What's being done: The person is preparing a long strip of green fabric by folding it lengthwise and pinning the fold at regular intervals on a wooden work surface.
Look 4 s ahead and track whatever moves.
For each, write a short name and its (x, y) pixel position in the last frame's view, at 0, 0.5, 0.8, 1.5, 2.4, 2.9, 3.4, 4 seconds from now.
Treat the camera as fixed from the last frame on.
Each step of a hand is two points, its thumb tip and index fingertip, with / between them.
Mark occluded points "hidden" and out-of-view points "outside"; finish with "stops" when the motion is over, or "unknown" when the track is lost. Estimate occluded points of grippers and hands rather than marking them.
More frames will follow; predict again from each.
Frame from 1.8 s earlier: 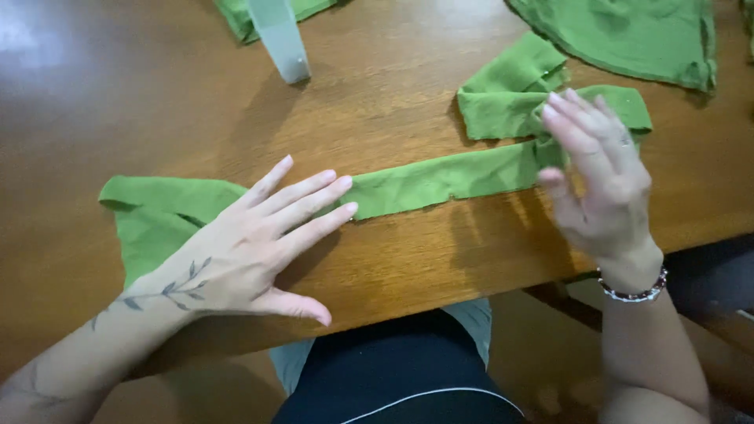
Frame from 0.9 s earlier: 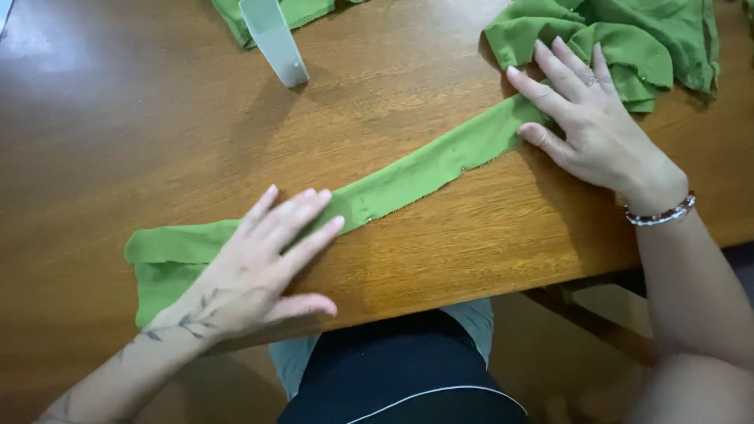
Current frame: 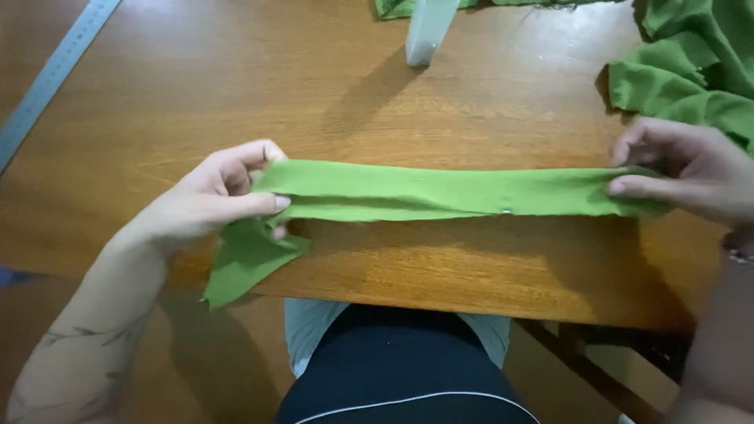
long green fabric strip: (518, 192) (557, 194) (507, 199) (507, 189) (520, 188) (516, 187) stops
left hand: (287, 204)/(279, 192) (258, 197)/(250, 188) (247, 185)/(232, 178) (374, 173)/(367, 162) (324, 176)/(334, 182) (321, 156)/(338, 179) (313, 161)/(342, 181) (324, 161)/(345, 179)
right hand: (615, 192)/(614, 171) (664, 194)/(680, 155) (517, 226)/(528, 193) (527, 203)/(518, 193) (529, 220)/(545, 177) (528, 220)/(534, 185) stops

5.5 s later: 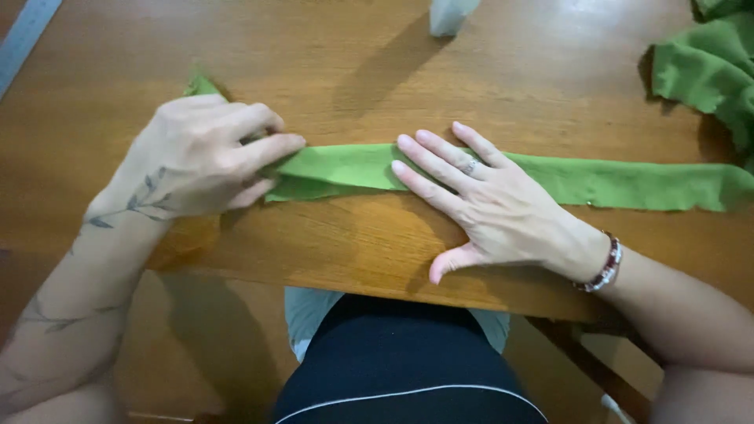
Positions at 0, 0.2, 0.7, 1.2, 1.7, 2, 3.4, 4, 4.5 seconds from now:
long green fabric strip: (554, 180) (554, 181) (559, 180) (573, 183) (573, 179) (572, 181) (593, 188) stops
translucent plastic pin container: (450, 15) (450, 15) (450, 15) (450, 15) (450, 15) (450, 15) (450, 15) (450, 26) (487, 44)
left hand: (279, 158)/(296, 139) (240, 143)/(231, 143) (167, 142)/(176, 147) (193, 123)/(204, 137) (163, 133)/(211, 149) (164, 133)/(214, 148) (458, 77)/outside (443, 74)/(513, 7) (499, 42)/outside
right hand: (428, 286)/(395, 165) (424, 284)/(392, 164) (434, 287)/(400, 166) (458, 288)/(431, 172) (455, 281)/(427, 177) (456, 280)/(429, 176) outside (494, 50)/(469, 27) (521, 41)/(510, 22)

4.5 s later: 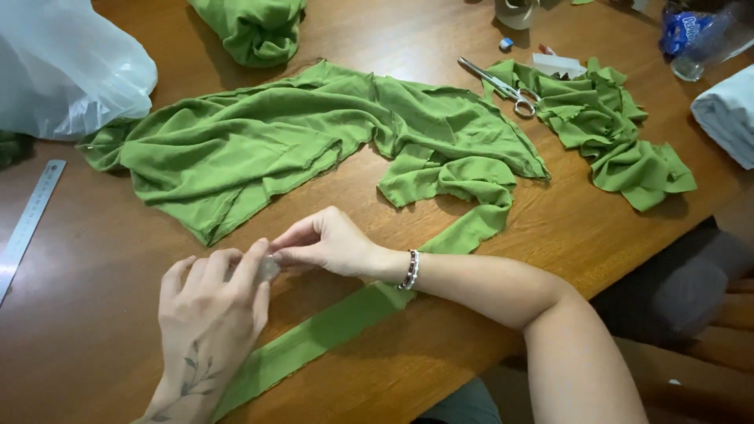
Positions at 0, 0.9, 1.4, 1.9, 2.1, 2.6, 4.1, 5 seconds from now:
long green fabric strip: (383, 297) (383, 297) (383, 297) (394, 285) (405, 280) (390, 292) (402, 280) (402, 280)
translucent plastic pin container: (262, 269) (193, 256) (210, 267) stops
straight sewing pin: hidden (289, 248) (301, 237) (415, 260) (433, 266) (409, 284) (375, 332) (371, 331)
left hand: (261, 269)/(262, 242) (211, 267)/(189, 243) (234, 266)/(137, 213) (302, 346)/(302, 343) (297, 372)/(296, 370) (353, 391)/(337, 303) (363, 414)/(362, 324) (356, 411)/(357, 323)
right hand: (276, 259)/(267, 250) (291, 244)/(292, 241) (304, 234)/(311, 234) (429, 259)/(429, 255) (446, 261)/(443, 261) (418, 282)/(416, 281) (386, 339)/(383, 343) (380, 337)/(379, 338)

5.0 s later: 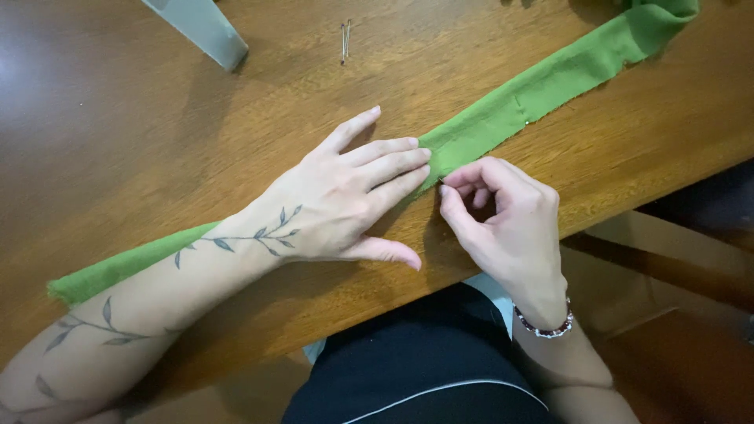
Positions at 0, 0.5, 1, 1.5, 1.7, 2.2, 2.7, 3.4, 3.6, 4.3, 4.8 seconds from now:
long green fabric strip: (501, 114) (501, 114) (501, 114) (499, 117) (498, 115) (496, 115) (499, 117) (511, 104) (528, 95) (480, 129) (480, 129)
straight sewing pin: (438, 180) (437, 178) (440, 178) (438, 176) (437, 176) (426, 174) hidden hidden hidden (468, 139) (468, 139)
left hand: (419, 274)/(425, 166) (426, 273)/(426, 170) (429, 270)/(426, 168) (433, 260)/(427, 160) (434, 259)/(418, 166) (436, 264)/(415, 167) (432, 254)/(432, 174) (327, 223)/(329, 203) (337, 241)/(325, 217) (387, 299)/(407, 160) (389, 303)/(407, 167)
right hand: (450, 190)/(450, 191) (448, 187)/(450, 187) (452, 190)/(456, 200) (448, 182)/(448, 185) (448, 181)/(451, 183) (428, 178)/(452, 170) (448, 200)/(440, 173) (464, 189)/(492, 116) (476, 174)/(510, 102) (408, 249)/(420, 122) (375, 41)/(345, 8)

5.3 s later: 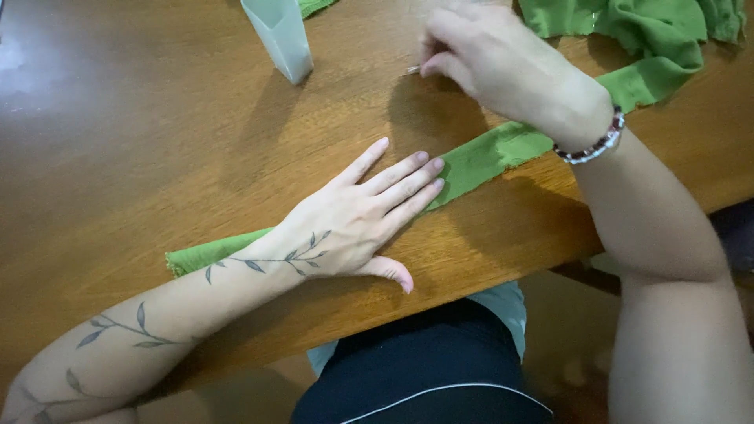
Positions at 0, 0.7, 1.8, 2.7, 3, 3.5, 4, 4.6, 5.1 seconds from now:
long green fabric strip: (524, 141) (524, 141) (524, 141) (524, 141) (524, 141) (524, 141) (524, 141) (533, 134) (540, 132)
straight sewing pin: (415, 71) hidden (435, 203) (434, 202) (436, 208) (431, 204) (434, 203) (426, 197) hidden
straight sewing pin: (415, 69) (462, 92) stops
left hand: (416, 296)/(440, 181) (415, 297)/(436, 184) (416, 295)/(432, 184) (435, 283)/(421, 188) (438, 276)/(419, 186) (440, 269)/(418, 185) (440, 259)/(413, 182) (441, 264)/(411, 189) (428, 258)/(417, 182)
right hand: (426, 66)/(435, 62) (516, 138)/(514, 131) (439, 205)/(457, 214) (443, 203)/(469, 226) (448, 216)/(475, 232) (441, 205)/(472, 226) (440, 209)/(486, 234) (434, 195)/(465, 222) (442, 220)/(447, 152)

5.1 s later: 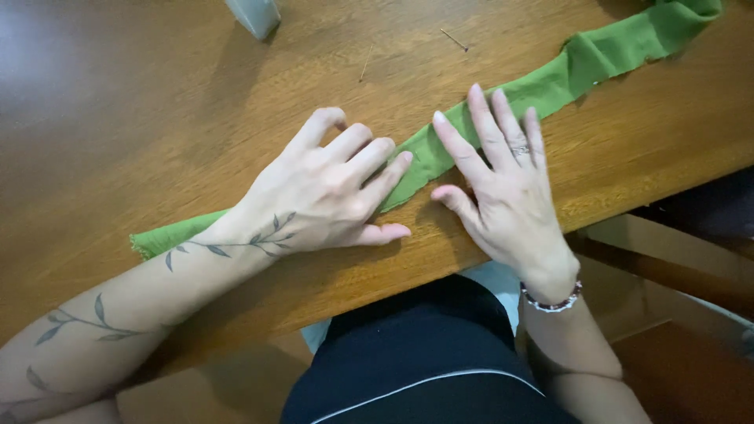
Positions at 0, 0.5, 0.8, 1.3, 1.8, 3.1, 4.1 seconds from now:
long green fabric strip: (542, 90) (536, 106) (493, 129) (528, 105) stops
straight sewing pin: (455, 40) (455, 40) (445, 51) (448, 55) (385, 204) (378, 200) (375, 194)
left hand: (416, 235)/(403, 152) (400, 207)/(398, 153) (349, 189)/(358, 159) (364, 264)/(375, 178) (364, 260)/(370, 185) (372, 276)/(362, 190) (375, 275)/(363, 192)
right hand: (431, 194)/(436, 117) (501, 95)/(519, 58) (445, 55)/(455, 57) (465, 56)/(470, 62) (403, 209)/(401, 208) (390, 201)/(392, 212) (387, 201)/(387, 205)

